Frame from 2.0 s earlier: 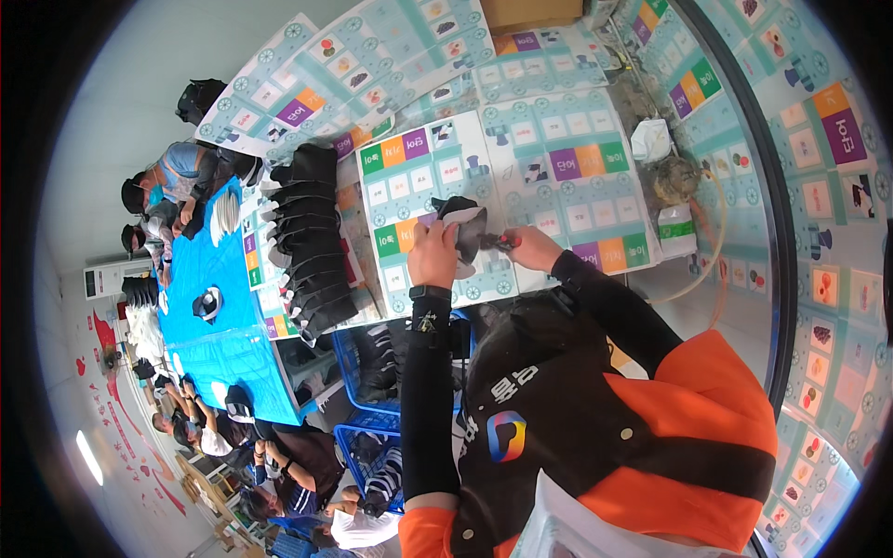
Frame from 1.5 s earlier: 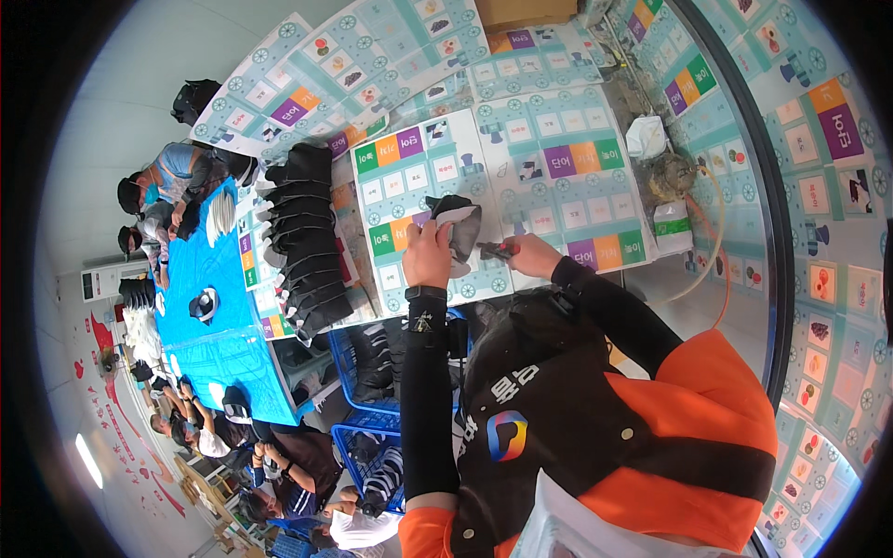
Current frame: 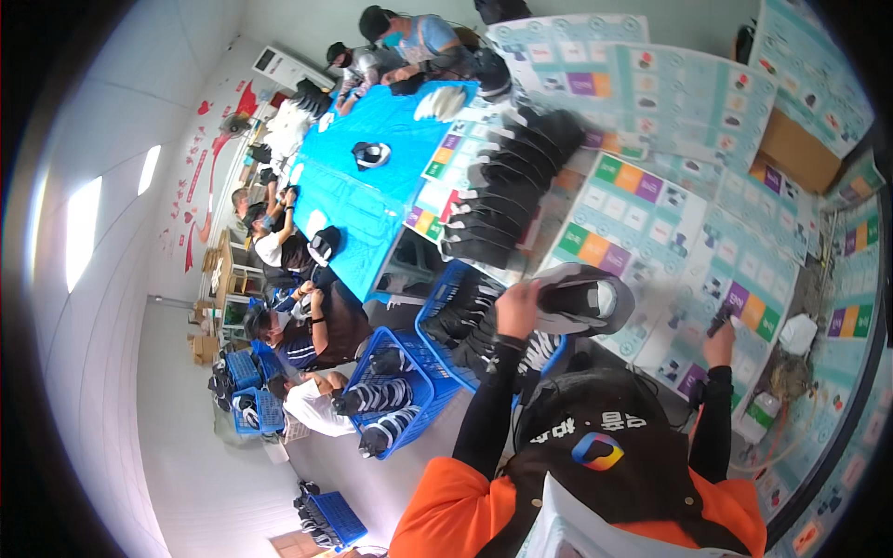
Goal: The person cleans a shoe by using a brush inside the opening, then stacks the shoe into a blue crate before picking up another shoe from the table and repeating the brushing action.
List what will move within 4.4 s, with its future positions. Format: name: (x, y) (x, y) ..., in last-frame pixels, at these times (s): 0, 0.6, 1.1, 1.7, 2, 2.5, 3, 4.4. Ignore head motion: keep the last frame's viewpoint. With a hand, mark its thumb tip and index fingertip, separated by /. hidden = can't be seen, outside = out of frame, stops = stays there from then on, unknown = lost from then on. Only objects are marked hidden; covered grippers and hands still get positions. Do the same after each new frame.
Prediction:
black handheld spray tool with hose: (721, 318) (711, 305) (710, 312) (710, 312) (710, 312) (710, 312) (710, 312) (661, 319)
black and grey shoe upper: (580, 300) (333, 147) (326, 128) hidden hidden hidden hidden hidden
black and grey shoe upper: (476, 252) (471, 256) (475, 293) (548, 296) (551, 296) (556, 304) (559, 286) (633, 283)
left hand: (533, 282)/(530, 285) (450, 260)/(436, 240) (454, 278)/(452, 272) (529, 284)/(528, 262) (533, 285)/(533, 268) (529, 272)/(536, 278) (541, 254)/(547, 242) (625, 276)/(617, 271)
right hand: (707, 330)/(720, 318) (690, 321)/(692, 311) (661, 313)/(661, 305) (566, 276)/(573, 271) (569, 276)/(574, 275) (571, 268)/(570, 275) (585, 258)/(575, 235) (658, 335)/(653, 327)

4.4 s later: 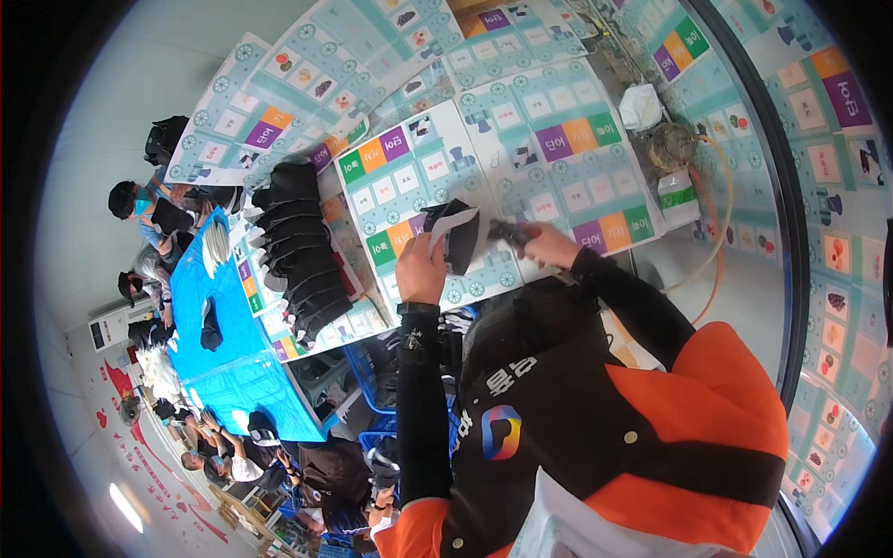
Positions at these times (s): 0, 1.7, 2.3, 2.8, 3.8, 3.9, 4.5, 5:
black handheld spray tool with hose: (509, 234) (489, 264) (495, 240) (500, 230) (584, 161) (565, 161) (564, 170) (564, 170)
black and grey shoe upper: (453, 234) (420, 282) (431, 273) (429, 269) (162, 387) (152, 404) (152, 404) hidden
black and grey shoe upper: hidden hidden hidden hidden hidden hidden (330, 331) (357, 342)
nested stack of black shoe uppers: (314, 290) (314, 290) (314, 290) (314, 290) (314, 290) (314, 290) (321, 302) (343, 306)
left hand: (440, 238)/(431, 240) (428, 257)/(419, 253) (435, 218)/(425, 220) (438, 213)/(428, 217) (303, 361)/(288, 363) (331, 343)/(308, 338) (321, 339)/(314, 338) (358, 346)/(360, 344)
right hand: (523, 245)/(513, 242) (508, 267)/(499, 258) (511, 251)/(506, 244) (517, 242)/(514, 236) (587, 163)/(589, 150) (569, 169)/(567, 157) (507, 220)/(500, 215) (401, 311)/(379, 285)

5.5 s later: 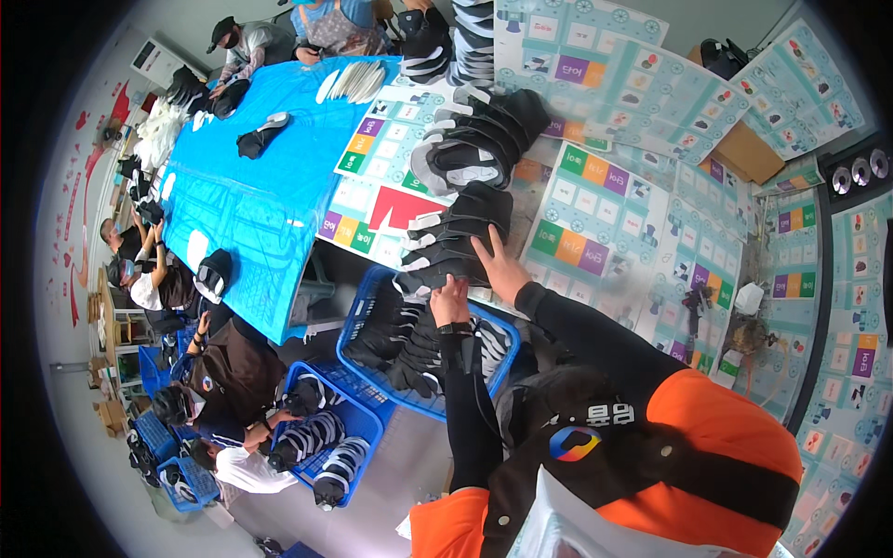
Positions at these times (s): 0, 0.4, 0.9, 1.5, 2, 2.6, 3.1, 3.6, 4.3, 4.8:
black handheld spray tool with hose: (696, 300) (696, 300) (696, 300) (696, 300) (696, 300) (696, 300) (698, 297) (655, 304) stops
black and grey shoe upper: (441, 276) (460, 297) (565, 282) (572, 326) (574, 318) (615, 271) (634, 275) stops
left hand: (445, 277)/(446, 278) (431, 337)/(435, 327) (544, 325)/(549, 323) (550, 317)/(546, 309) (548, 280)/(545, 278) (596, 264)/(586, 244) (634, 270)/(627, 258) (642, 263)/(620, 268) (639, 266)/(615, 271) (633, 268)/(610, 275)
right hand: (494, 267)/(477, 236) (498, 270)/(486, 241) (592, 294)/(592, 264) (586, 310)/(586, 307) (598, 292)/(595, 272) (635, 280)/(638, 268) (682, 313)/(697, 300) (644, 319)/(639, 318) (644, 309)/(638, 304) (641, 310)/(635, 305)

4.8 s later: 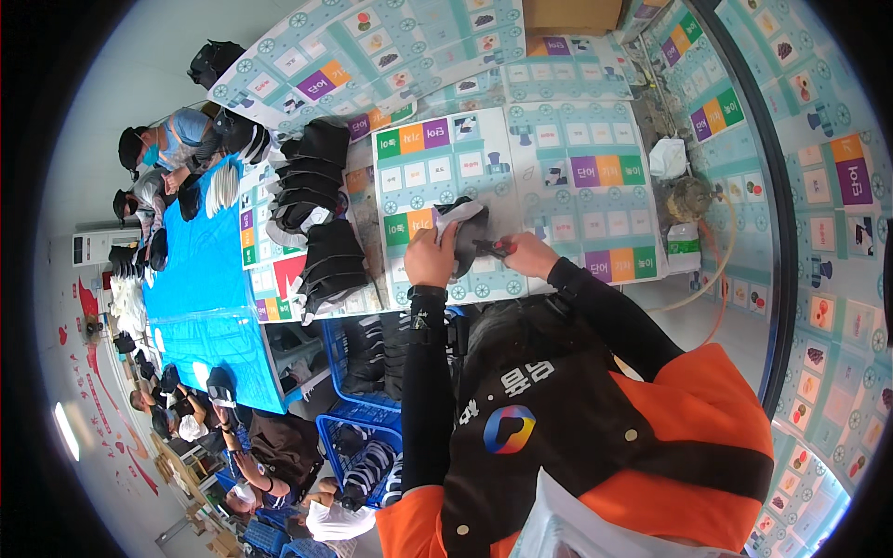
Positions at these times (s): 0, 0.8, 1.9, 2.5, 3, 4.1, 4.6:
black handheld spray tool with hose: (494, 247) (501, 230) (515, 231) (504, 240) (505, 231) (587, 188) (556, 197)
black and grey shoe upper: (465, 233) (458, 225) (466, 222) (466, 229) (468, 227) (211, 289) (163, 255)
left hand: (453, 224)/(438, 243) (461, 211)/(452, 228) (464, 207)/(457, 221) (465, 217)/(430, 189) (458, 214)/(443, 199) (235, 345)/(241, 338) (335, 285)/(330, 275)
right hand: (505, 251)/(502, 248) (522, 234)/(516, 233) (526, 242)/(520, 236) (520, 256)/(515, 248) (518, 240)/(516, 236) (586, 200)/(587, 180) (474, 236)/(467, 228)

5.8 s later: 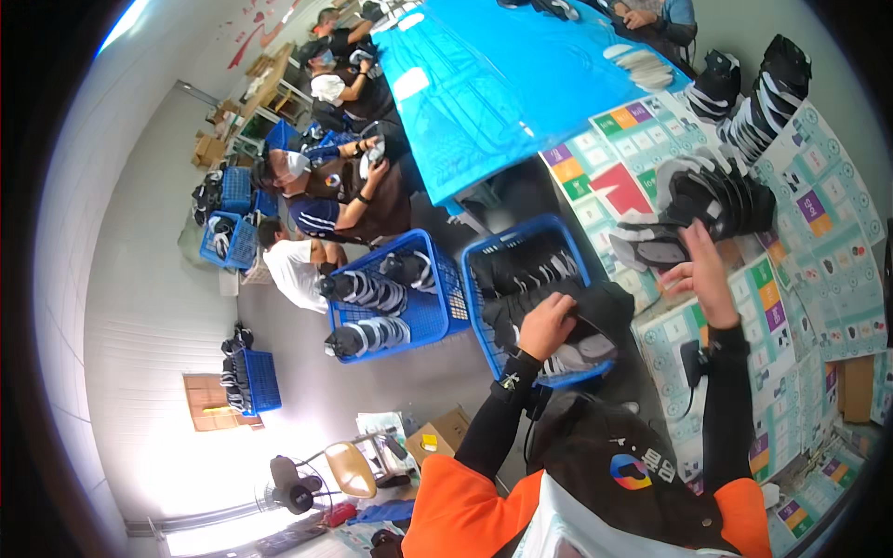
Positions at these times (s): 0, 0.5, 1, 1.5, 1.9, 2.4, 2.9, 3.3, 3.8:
black and grey shoe upper: (593, 325) (626, 341) (668, 411) (695, 418) (690, 416) (683, 405) (676, 393) (680, 390) (717, 383)
left hand: (572, 318)/(572, 306) (600, 334)/(603, 321) (637, 385)/(636, 371) (682, 387)/(692, 366) (694, 386)/(697, 370) (684, 374)/(684, 363) (676, 348)/(672, 345) (687, 331)/(685, 335) (695, 377)/(692, 319)
right hand: (695, 227)/(691, 222) (798, 511)/(713, 343) (702, 416)/(723, 380) (731, 403)/(739, 384) (728, 397)/(734, 383) (723, 384)/(728, 370) (717, 371)/(720, 365) (726, 362)/(722, 361) (762, 367)/(769, 353)

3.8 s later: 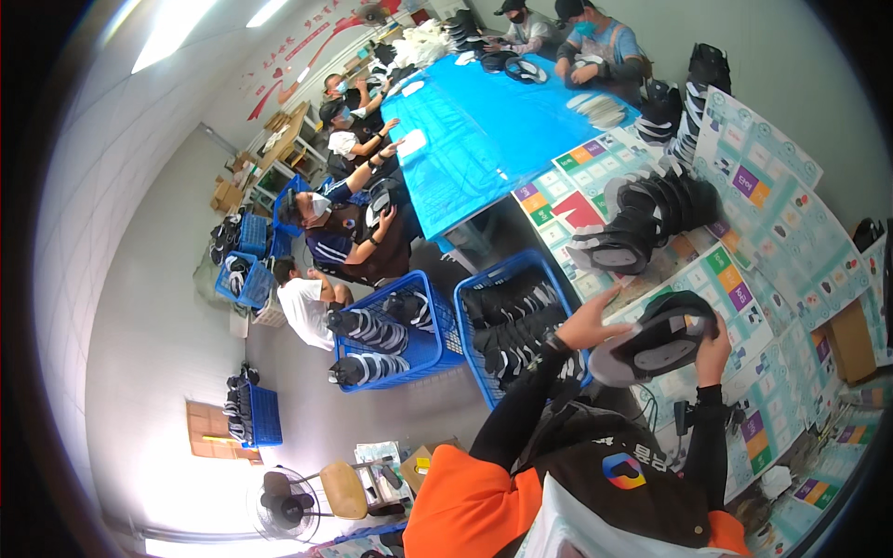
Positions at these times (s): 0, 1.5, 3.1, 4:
black handheld spray tool with hose: (734, 417) (732, 416) (695, 387) (702, 386)
black and grey shoe upper: (659, 339) (692, 358) stops
left hand: (628, 328)/(617, 285) (700, 353)/(689, 342) (689, 350)/(677, 340) (697, 349)/(686, 337)
right hand: (710, 323)/(714, 310) (709, 426)/(725, 425) (680, 397)/(680, 392) (693, 400)/(694, 393)

